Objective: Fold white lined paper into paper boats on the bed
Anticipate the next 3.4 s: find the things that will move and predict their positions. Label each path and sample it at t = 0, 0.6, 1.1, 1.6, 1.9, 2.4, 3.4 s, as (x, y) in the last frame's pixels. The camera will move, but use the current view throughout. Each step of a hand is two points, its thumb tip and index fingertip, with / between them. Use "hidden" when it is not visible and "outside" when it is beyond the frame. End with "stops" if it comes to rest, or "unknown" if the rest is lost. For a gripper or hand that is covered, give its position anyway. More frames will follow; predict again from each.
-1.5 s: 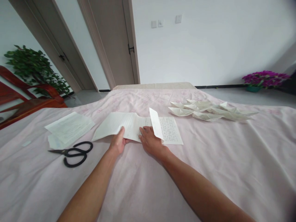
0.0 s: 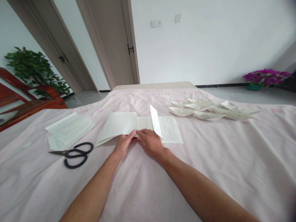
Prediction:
white lined notepad: (138, 126) (137, 126) (137, 125) (137, 125) (138, 126) (140, 127) (151, 153)
left hand: (136, 131)/(137, 133) (130, 129)/(134, 130) (126, 128)/(130, 126) (126, 128)/(130, 126) (126, 128)/(131, 126) (128, 129)/(130, 125) (123, 126)/(130, 124)
right hand: (138, 137)/(136, 133) (141, 135)/(139, 133) (144, 136)/(140, 134) (145, 137)/(140, 134) (145, 137)/(140, 132) (144, 132)/(144, 122) (155, 117)/(156, 122)

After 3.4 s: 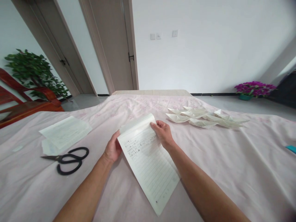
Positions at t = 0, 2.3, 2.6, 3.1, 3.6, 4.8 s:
white lined notepad: (147, 159) (133, 158) stops
left hand: (120, 131)/(127, 129) (122, 146)/(125, 134) (123, 146)/(124, 134) (132, 144)/(132, 134) (130, 140)/(129, 131) (124, 137)/(124, 127)
right hand: (152, 123)/(153, 128) (155, 131)/(153, 124) (155, 132)/(151, 127) (151, 134)/(145, 131) (147, 137)/(146, 131) (154, 134)/(153, 124)

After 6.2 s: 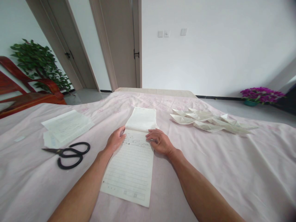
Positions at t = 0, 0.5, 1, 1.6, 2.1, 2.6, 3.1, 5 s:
white lined notepad: (134, 156) (134, 156) (134, 158) (133, 159) (132, 160) (132, 160) (132, 161) (134, 164)
left hand: (125, 135)/(127, 127) (125, 135)/(126, 127) (126, 135)/(126, 126) (126, 135)/(126, 128) (124, 132)/(124, 124) (123, 129)/(123, 126) (125, 131)/(125, 130) (114, 141)/(115, 144)
right hand: (153, 142)/(147, 141) (154, 140)/(148, 139) (153, 134)/(151, 133) (150, 141)/(145, 141) (146, 144)/(143, 143) (146, 142)/(143, 142) (148, 139)/(146, 138) (151, 135)/(149, 134)

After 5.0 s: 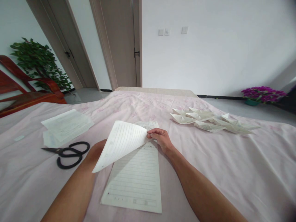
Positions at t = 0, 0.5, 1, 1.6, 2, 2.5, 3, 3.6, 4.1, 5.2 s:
white lined notepad: (134, 164) (134, 165) (135, 165) (134, 162) (136, 158) (136, 156) (137, 155) (138, 155) (141, 153) (139, 152)
right hand: (151, 135)/(149, 133) (153, 134)/(151, 132) (154, 132)/(153, 130) (149, 140)/(143, 137) (149, 138)/(145, 132) (152, 136)/(147, 135) (152, 137)/(147, 135) (151, 136)/(146, 133) (151, 134)/(148, 130) (150, 137)/(151, 130)

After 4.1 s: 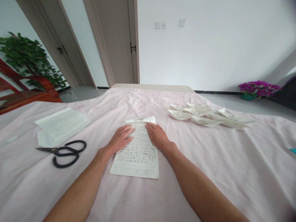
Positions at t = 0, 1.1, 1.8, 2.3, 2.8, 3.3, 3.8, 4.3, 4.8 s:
white lined notepad: (137, 149) (136, 149) (135, 151) (135, 151) (135, 151) (137, 146) (132, 151) (133, 153) (132, 157)
left hand: (132, 137)/(135, 130) (129, 131)/(126, 124) (129, 130)/(126, 124) (129, 138)/(126, 129) (134, 136)/(132, 127) (126, 128)/(124, 121) (123, 124)/(124, 127) (125, 123)/(122, 131) (126, 124)/(122, 132)
right hand: (149, 131)/(145, 127) (147, 134)/(148, 126) (132, 152)/(135, 138) (143, 148)/(145, 136) (143, 149)/(145, 137) (146, 126)/(151, 114) (139, 122)/(142, 111) (122, 119)/(128, 121) (128, 116)/(131, 119)

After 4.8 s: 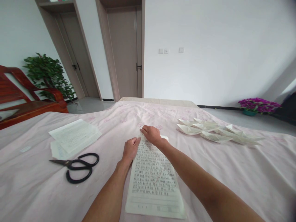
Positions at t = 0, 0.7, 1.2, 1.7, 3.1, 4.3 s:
white lined notepad: (153, 174) (152, 176) (151, 172) (146, 173) (147, 176) (160, 180)
small torn paper scrap: (164, 139) (162, 143) (168, 147) (155, 132) (129, 129) (129, 129)
left hand: (140, 138)/(135, 146) (141, 139)/(138, 146) (139, 138)/(136, 146) (136, 140)/(134, 145) (140, 141)/(137, 144) (132, 138)/(131, 133)
right hand: (141, 129)/(143, 133) (147, 132)/(152, 136) (153, 131)/(158, 137) (162, 122)/(164, 130) (195, 154)/(193, 157) (224, 196)/(210, 183)

